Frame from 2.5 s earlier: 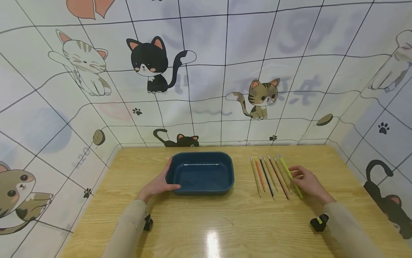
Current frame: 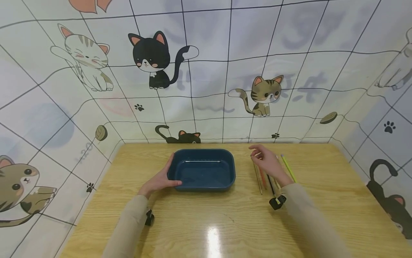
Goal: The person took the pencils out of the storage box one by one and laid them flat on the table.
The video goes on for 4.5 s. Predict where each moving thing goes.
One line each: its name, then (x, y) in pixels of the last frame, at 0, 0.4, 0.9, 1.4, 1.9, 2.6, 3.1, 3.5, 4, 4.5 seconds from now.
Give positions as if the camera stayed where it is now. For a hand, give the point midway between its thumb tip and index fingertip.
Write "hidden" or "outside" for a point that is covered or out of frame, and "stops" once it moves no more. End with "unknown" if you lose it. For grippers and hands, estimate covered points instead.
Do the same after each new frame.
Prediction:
dark blue pencil: (204, 161) (204, 161) (204, 161) (204, 161) (204, 161) (204, 161) (202, 162) (202, 163) (205, 171) (202, 170)
right hand: (253, 153) (237, 152) (220, 156) (211, 160) (205, 160) (202, 159) (203, 161) (203, 162) (206, 164) (205, 168)

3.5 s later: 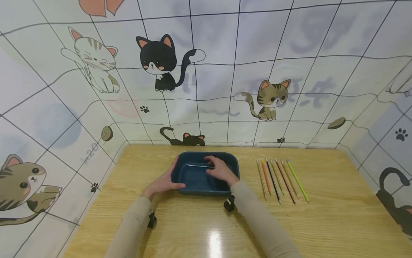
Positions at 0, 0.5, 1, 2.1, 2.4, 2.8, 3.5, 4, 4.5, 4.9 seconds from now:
dark blue pencil: (206, 166) (209, 174) (206, 174) (208, 172) (212, 170) (226, 167) (252, 170) (280, 175) (300, 178) (304, 180)
right hand: (207, 165) (210, 168) (209, 171) (207, 169) (212, 166) (226, 162) (253, 165) (279, 168) (301, 172) (303, 173)

